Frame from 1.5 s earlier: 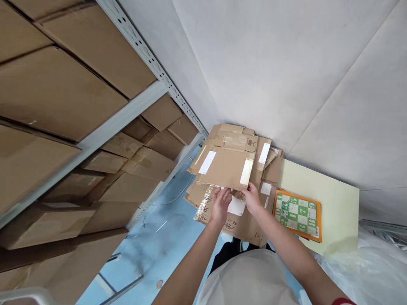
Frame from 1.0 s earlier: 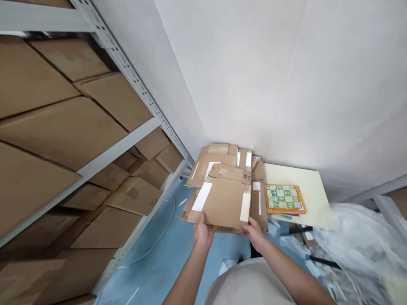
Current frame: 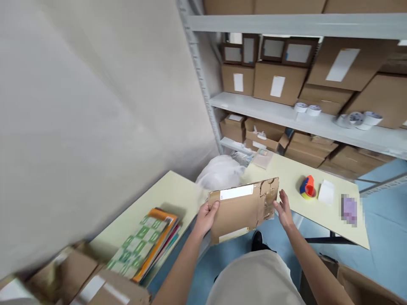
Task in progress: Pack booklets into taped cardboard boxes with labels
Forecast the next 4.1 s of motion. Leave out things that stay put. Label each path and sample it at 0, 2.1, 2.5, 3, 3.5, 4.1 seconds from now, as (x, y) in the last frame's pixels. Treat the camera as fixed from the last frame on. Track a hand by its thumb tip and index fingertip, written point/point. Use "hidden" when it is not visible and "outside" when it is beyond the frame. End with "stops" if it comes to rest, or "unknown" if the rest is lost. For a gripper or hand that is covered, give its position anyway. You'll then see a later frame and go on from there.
small cardboard box with white labels: (244, 209) (283, 171) (281, 172) (283, 173) stops
left hand: (220, 202)/(219, 204) (273, 172)/(272, 166) (269, 175)/(263, 160) (271, 176)/(274, 168) (271, 170)/(272, 166) (273, 169)/(270, 164)
right hand: (274, 201)/(280, 190) (301, 173)/(303, 169) (298, 175)/(300, 171) (295, 181)/(295, 175) (298, 177)/(310, 167) (299, 177)/(301, 175)

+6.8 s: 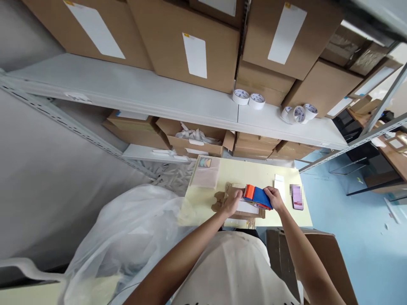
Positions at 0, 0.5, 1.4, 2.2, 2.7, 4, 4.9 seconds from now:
small cardboard box with white labels: hidden (243, 206) hidden (246, 208) (234, 204) stops
orange and blue tape dispenser: (258, 197) (259, 196) (256, 198) (256, 200) (269, 197) (274, 199) (274, 210)
right hand: (264, 187)/(265, 195) (264, 189)/(265, 196) (261, 191)/(263, 199) (258, 196)/(260, 197) (270, 195)/(270, 196) (274, 207)/(273, 203) (245, 221)/(250, 193)

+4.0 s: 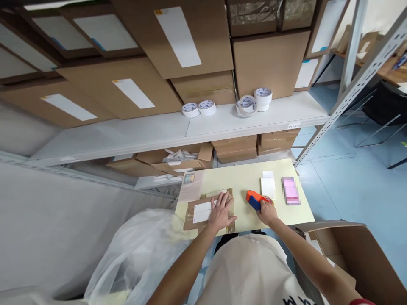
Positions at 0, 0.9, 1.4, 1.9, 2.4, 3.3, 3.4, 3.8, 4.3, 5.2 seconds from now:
small cardboard box with white labels: (207, 212) (209, 213) (205, 217) (211, 214) (209, 215) (212, 211) (213, 211) (221, 213) (225, 212) (225, 206)
orange and blue tape dispenser: (258, 201) (261, 212) stops
left hand: (234, 216)/(233, 199) (188, 213)/(193, 211) (177, 201)/(190, 200) (193, 210)/(197, 202) (193, 227)/(192, 209) (198, 216)/(201, 206) (202, 221)/(200, 203) (207, 229)/(194, 203) (211, 224)/(204, 205) (191, 198)/(189, 195)
right hand: (259, 209)/(259, 204) (222, 232)/(228, 200) (229, 192)/(228, 194) (226, 211)/(235, 200) (220, 225)/(234, 207) (219, 221)/(218, 220) (218, 221)/(220, 218) (242, 213)/(242, 209) (206, 233)/(196, 213) (209, 227)/(196, 215)

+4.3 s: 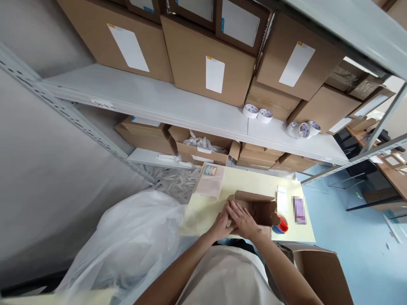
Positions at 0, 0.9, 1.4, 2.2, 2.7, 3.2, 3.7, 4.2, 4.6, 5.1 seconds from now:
small cardboard box with white labels: (253, 214) (253, 209) (245, 206) (243, 209) (241, 206) (243, 207) (240, 211) (240, 205) stops
plastic-wrapped booklet: (210, 180) (213, 181) (200, 180) (247, 204) (247, 201) (240, 202) (240, 202) (240, 202) (240, 202) hidden
left hand: (235, 224)/(230, 202) (210, 191)/(206, 188) (188, 195)/(184, 190) (236, 205)/(240, 199) (239, 207)/(243, 196) (235, 225)/(224, 198) (220, 229)/(227, 200) (222, 203)/(221, 200) (223, 201)/(219, 197) (221, 201)/(221, 190)
right hand: (234, 232)/(227, 209) (237, 226)/(225, 211) (254, 214)/(257, 196) (256, 220)/(261, 196) (257, 218)/(260, 194) (262, 213)/(261, 199) (252, 242)/(257, 205) (258, 212)/(256, 202) (259, 208)/(260, 193) (256, 213)/(256, 201)

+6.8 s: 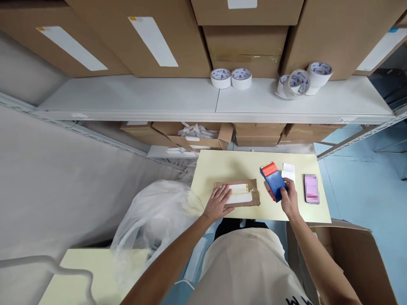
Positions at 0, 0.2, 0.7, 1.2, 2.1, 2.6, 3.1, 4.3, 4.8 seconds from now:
orange and blue tape dispenser: (273, 181) (241, 187) (244, 189) (249, 192) (245, 194) (248, 194) (267, 187) (270, 188) (275, 195)
left hand: (234, 208)/(232, 190) (234, 209)/(233, 195) (224, 188)/(230, 187) (208, 194)/(207, 198) (226, 216)/(211, 189) (229, 210)/(231, 183) (223, 206)/(224, 181) (260, 207)/(258, 185) (220, 195)/(208, 184)
right hand: (281, 186)/(278, 179) (249, 178)/(248, 181) (249, 181)/(249, 185) (251, 184)/(252, 185) (249, 187)/(251, 188) (249, 192)/(252, 188) (268, 183)/(268, 184) (272, 190)/(271, 185) (271, 208)/(270, 193)

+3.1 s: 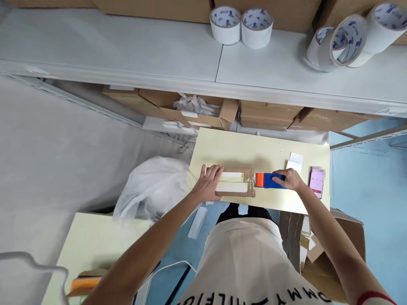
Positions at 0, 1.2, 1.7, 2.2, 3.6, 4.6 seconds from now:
small cardboard box with white labels: (233, 182) (232, 182) (231, 182) (229, 181) (224, 176) (245, 176)
orange and blue tape dispenser: (270, 180) (273, 180) (276, 188) (276, 191) (276, 191) (276, 205)
left hand: (221, 194)/(224, 168) (260, 199)/(260, 176) (219, 182)/(207, 169) (211, 183)/(213, 170) (209, 174)/(203, 160) (275, 191)/(269, 193)
right hand: (273, 177)/(272, 176) (275, 183)/(275, 177) (270, 199)/(271, 184) (244, 194)/(252, 176) (251, 189)/(257, 178) (278, 213)/(272, 209)

